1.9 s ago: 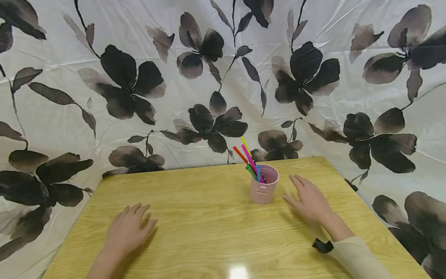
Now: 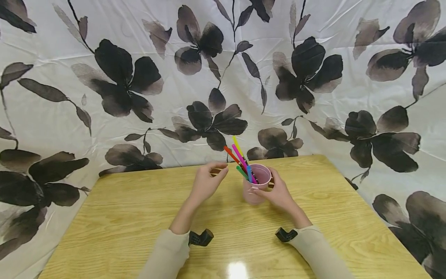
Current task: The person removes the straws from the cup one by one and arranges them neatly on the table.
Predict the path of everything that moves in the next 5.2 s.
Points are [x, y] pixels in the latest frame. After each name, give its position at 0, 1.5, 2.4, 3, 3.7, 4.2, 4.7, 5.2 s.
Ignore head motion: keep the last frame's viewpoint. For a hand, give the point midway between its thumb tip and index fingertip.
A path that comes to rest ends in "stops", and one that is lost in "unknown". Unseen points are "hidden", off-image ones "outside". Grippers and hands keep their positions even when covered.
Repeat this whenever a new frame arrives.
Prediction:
green straw: [245, 177] [219, 161] [206, 170] [215, 186] [218, 193] stops
left hand: [221, 166] [203, 153] [193, 144] [207, 156] [211, 166] [213, 169] stops

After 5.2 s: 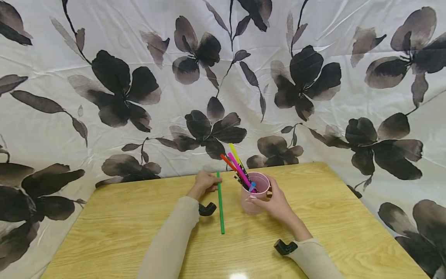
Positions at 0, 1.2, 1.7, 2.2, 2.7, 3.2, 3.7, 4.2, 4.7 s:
blue straw: [252, 188] [252, 188] [252, 188] [252, 188] [252, 188] [256, 187] [258, 189] [244, 179] [211, 171]
left hand: [214, 179] [214, 180] [209, 181] [217, 189] [239, 187] [248, 187] [252, 188] [240, 184] [210, 171]

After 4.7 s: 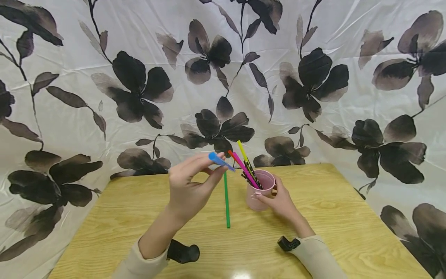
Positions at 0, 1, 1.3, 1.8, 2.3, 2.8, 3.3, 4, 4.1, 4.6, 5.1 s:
blue straw: [222, 162] [202, 177] [205, 187] [210, 194] [212, 195] [212, 196] stops
left hand: [220, 161] [194, 157] [198, 166] [205, 173] [208, 177] stops

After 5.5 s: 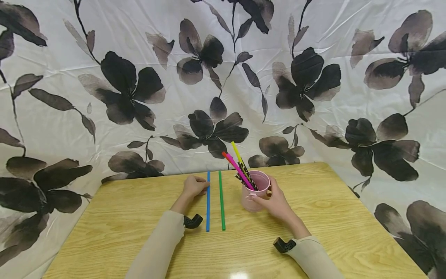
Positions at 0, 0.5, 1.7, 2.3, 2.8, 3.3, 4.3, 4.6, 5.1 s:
magenta straw: [241, 174] [241, 174] [241, 174] [242, 173] [242, 173] [225, 160] [191, 177] [188, 188] [190, 195]
left hand: [202, 181] [202, 177] [232, 169] [229, 165] [230, 164] [207, 147] [180, 154] [180, 159] [185, 164]

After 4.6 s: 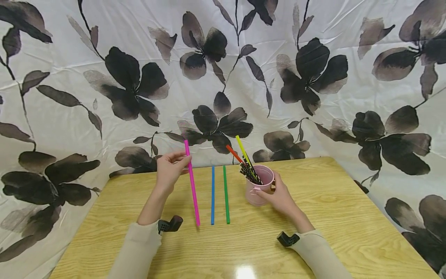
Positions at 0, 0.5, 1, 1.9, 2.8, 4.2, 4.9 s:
magenta straw: [192, 183] [195, 190] [196, 193] [200, 195] stops
left hand: [184, 154] [190, 160] [193, 167] [197, 174] stops

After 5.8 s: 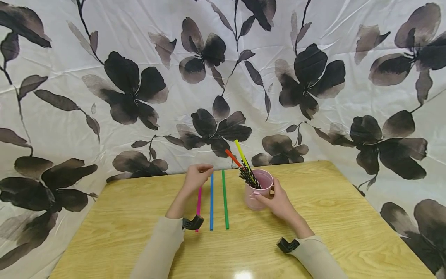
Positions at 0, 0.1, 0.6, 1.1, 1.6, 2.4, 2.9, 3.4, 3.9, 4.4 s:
orange-red straw: [238, 164] [238, 164] [238, 164] [243, 165] [226, 149] [171, 142] [161, 160] [162, 174] [172, 191] [178, 202]
left hand: [207, 167] [212, 166] [226, 161] [229, 155] [211, 137] [157, 131] [145, 141] [151, 148] [166, 162] [173, 174]

